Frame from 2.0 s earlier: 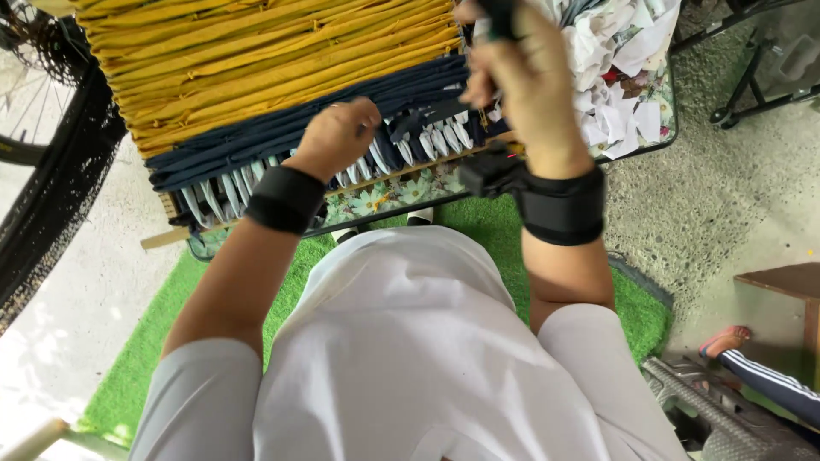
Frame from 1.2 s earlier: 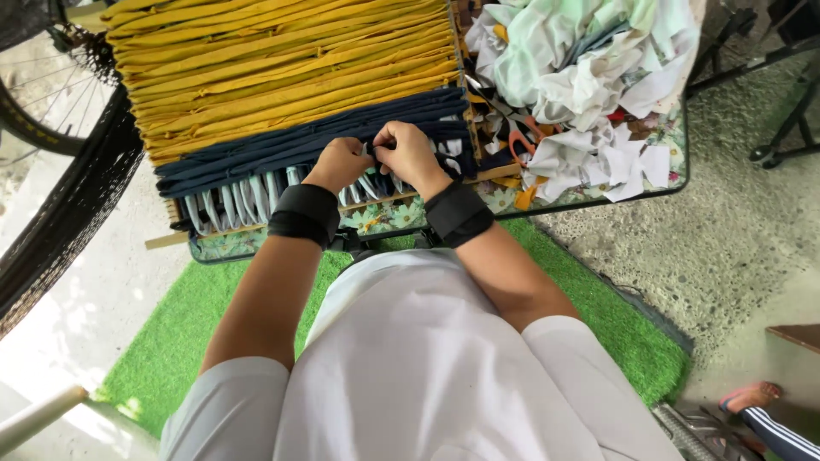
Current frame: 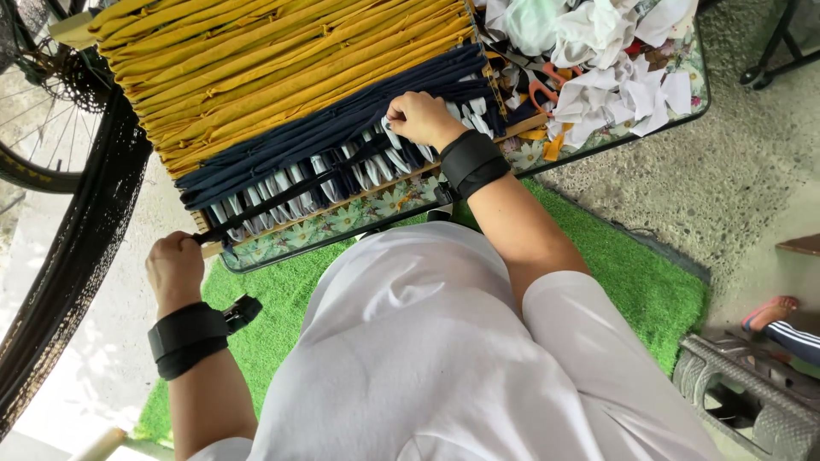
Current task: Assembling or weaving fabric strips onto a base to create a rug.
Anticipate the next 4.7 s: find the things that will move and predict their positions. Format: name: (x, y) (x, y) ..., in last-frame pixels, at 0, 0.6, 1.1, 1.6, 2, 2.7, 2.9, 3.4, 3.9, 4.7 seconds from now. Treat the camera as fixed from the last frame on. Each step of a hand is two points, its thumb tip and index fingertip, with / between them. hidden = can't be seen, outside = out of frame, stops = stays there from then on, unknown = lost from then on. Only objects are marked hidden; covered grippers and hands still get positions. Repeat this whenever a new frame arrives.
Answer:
black fabric strip: (282, 199) (253, 158) (511, 108) (557, 91) (515, 95) (413, 113) (411, 122) (386, 119) (391, 121) (282, 197)
left hand: (181, 240)/(194, 238) (192, 166)/(202, 158) (385, 137)/(396, 135) (395, 122)/(392, 123) (406, 122)/(405, 118) (401, 125)/(392, 123) (397, 126)/(387, 130) (391, 125)/(392, 108) (389, 130)/(384, 123) (184, 245)/(197, 244)
right hand: (391, 126)/(393, 125) (300, 129)/(300, 98) (564, 25)/(562, 26) (604, 15)/(592, 15) (529, 38)/(518, 51) (413, 110)/(412, 103) (413, 114)/(412, 114) (395, 115)/(397, 114) (392, 114)/(399, 118) (399, 125)/(401, 129)

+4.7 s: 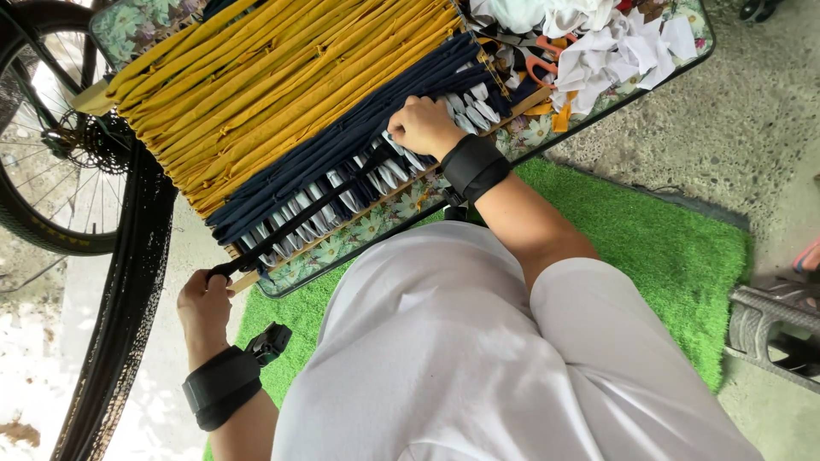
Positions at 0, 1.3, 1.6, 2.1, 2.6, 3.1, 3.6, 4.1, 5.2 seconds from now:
black fabric strip: (297, 220) (503, 80) (427, 104) (393, 142) (364, 163) (310, 203) (279, 180) (474, 74) (408, 140)
left hand: (216, 278)/(226, 276) (386, 140)/(392, 136) (402, 130)/(378, 127) (386, 132)/(387, 134) (328, 177)/(331, 181) (233, 249)/(244, 250) (230, 191)/(245, 186) (389, 141)/(397, 139) (403, 142)/(401, 125)
right hand: (396, 134)/(398, 137) outside (432, 87)/(430, 81) (394, 139)/(395, 136) (397, 129)/(407, 127) (403, 132)/(407, 132) (322, 150)/(310, 116) outside (400, 141)/(395, 142)

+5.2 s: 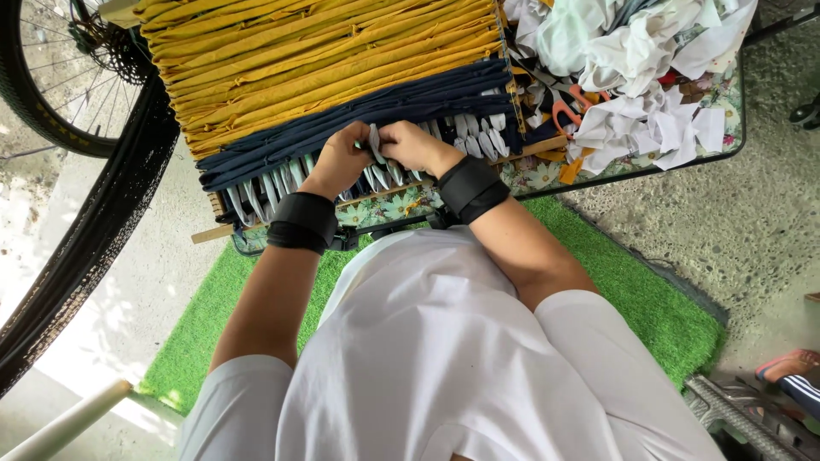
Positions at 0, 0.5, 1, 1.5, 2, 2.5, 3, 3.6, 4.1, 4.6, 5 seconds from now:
black fabric strip: (382, 154) (320, 173) (286, 191) (262, 146) (430, 117) (409, 139) (426, 165) (417, 164) (409, 163) (359, 156) (303, 178)
left hand: (375, 155)/(376, 139) (295, 184)/(280, 193) (227, 210)/(223, 221) (248, 144)/(238, 136) (373, 152)/(383, 151) (385, 140)/(374, 131) (384, 136)/(381, 139) (365, 120)/(365, 124) (375, 144)/(372, 134) (345, 169)/(332, 166) (219, 204)/(230, 211)
right hand: (376, 151)/(372, 151) (376, 145)/(385, 141) (392, 151)/(395, 157) (260, 179)/(252, 137) (424, 74)/(416, 57) (404, 128)/(406, 121) (399, 125)/(396, 118) (376, 140)/(382, 138) (375, 130)/(378, 130) (375, 135)/(386, 139) (385, 136)/(396, 142)

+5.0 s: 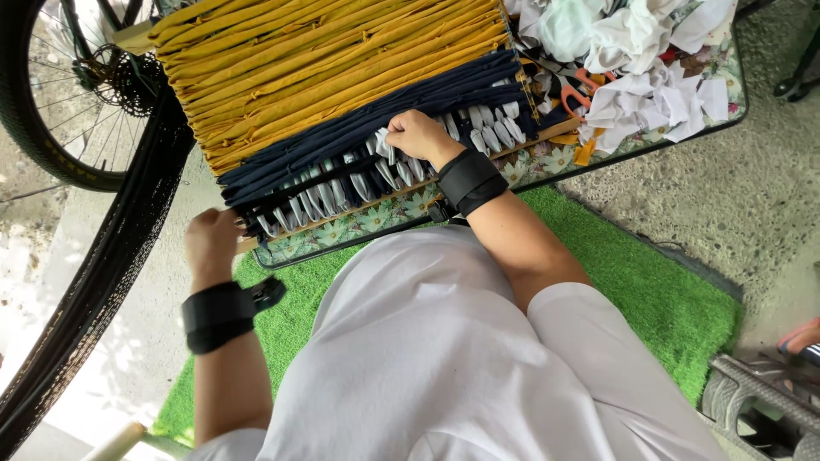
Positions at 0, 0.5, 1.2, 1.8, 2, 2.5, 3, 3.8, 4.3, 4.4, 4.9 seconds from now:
black fabric strip: (307, 184) (293, 197) (308, 197) (332, 194) (332, 192) (337, 190) (330, 149) (455, 150) (399, 169) (396, 168) (368, 170)
left hand: (225, 215)/(235, 222) (199, 238)/(204, 236) (208, 220)/(207, 206) (268, 228)/(264, 225) (266, 225)/(262, 223) (271, 226)/(265, 222) (310, 158)/(306, 151) (418, 150)/(399, 145) (395, 168)/(390, 165) (387, 170)/(389, 159) (343, 170)/(347, 175)
right hand: (387, 138)/(398, 143) (405, 135)/(401, 137) (432, 134)/(428, 134) (455, 129)/(447, 131) (444, 146)/(443, 139) (427, 130)/(430, 133) (333, 170)/(322, 120) (449, 118)/(454, 115) (407, 161)/(402, 159) (402, 168)/(402, 165) (386, 157)/(408, 159)

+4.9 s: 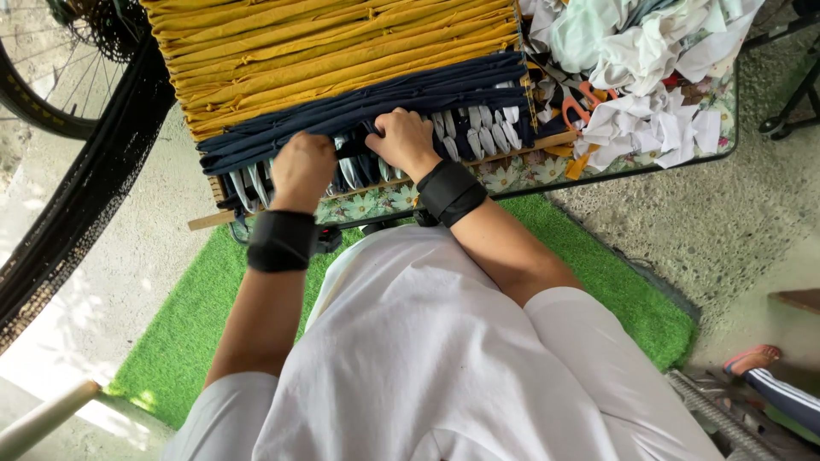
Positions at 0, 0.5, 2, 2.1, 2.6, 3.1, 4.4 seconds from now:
black fabric strip: (351, 149) (297, 170) (397, 114) (386, 133) (365, 149) (296, 164) (408, 111)
left hand: (325, 145)/(330, 150) (209, 188)/(223, 187) (378, 132)/(370, 131) (376, 132)/(373, 134) (355, 139)/(352, 125) (206, 182)/(222, 185) (357, 132)/(359, 128)
right hand: (370, 138)/(391, 142) (373, 134)/(381, 136) (396, 92)/(397, 97) (382, 110)/(381, 111) (357, 141)/(360, 141) (367, 127)/(380, 128) (412, 54)/(401, 47)

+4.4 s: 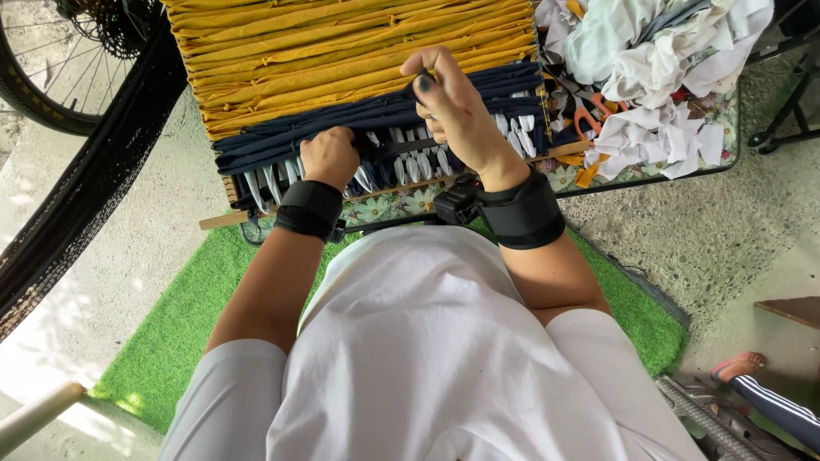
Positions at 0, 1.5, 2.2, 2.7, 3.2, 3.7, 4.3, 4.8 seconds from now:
black fabric strip: (413, 138) (284, 167) (292, 170) (298, 168) (283, 167) (371, 104) (390, 165) (382, 165)
left hand: (353, 149)/(355, 145) (199, 184)/(210, 183) (214, 184)/(223, 180) (219, 184)/(228, 179) (229, 174)/(244, 168) (351, 145)/(352, 144) (356, 141)/(345, 142) (351, 150)/(353, 141)
right hand: (418, 86)/(408, 78) (359, 134)/(350, 129) (375, 144)/(383, 149) (379, 131)/(382, 133) (330, 151)/(329, 128) (361, 104)/(344, 94) (362, 130)/(361, 133) (358, 149)/(356, 128)

